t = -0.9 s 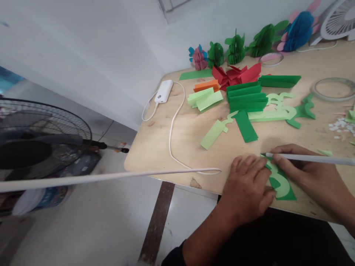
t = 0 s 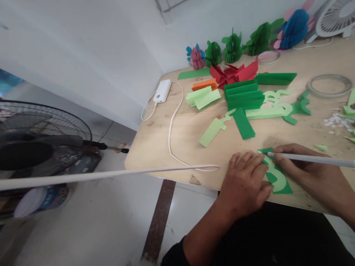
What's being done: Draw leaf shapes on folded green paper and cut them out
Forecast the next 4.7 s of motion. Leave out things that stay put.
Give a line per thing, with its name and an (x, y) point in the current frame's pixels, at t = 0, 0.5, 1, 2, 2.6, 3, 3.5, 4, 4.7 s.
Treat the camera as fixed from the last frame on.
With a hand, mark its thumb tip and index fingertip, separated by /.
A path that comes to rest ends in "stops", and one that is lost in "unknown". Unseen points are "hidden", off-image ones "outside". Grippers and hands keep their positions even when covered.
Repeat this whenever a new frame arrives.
white pen: (313, 159) (320, 166) (328, 176) (333, 187) (331, 192) (334, 183) (336, 187) (339, 194) (344, 203)
right hand: (275, 156)/(274, 154) (278, 162)/(278, 159) (284, 169)/(285, 166) (289, 176)/(288, 173) (289, 180)/(287, 177) (289, 176)/(287, 172) (291, 178)/(289, 174) (294, 183)/(294, 176) (300, 188)/(298, 182)

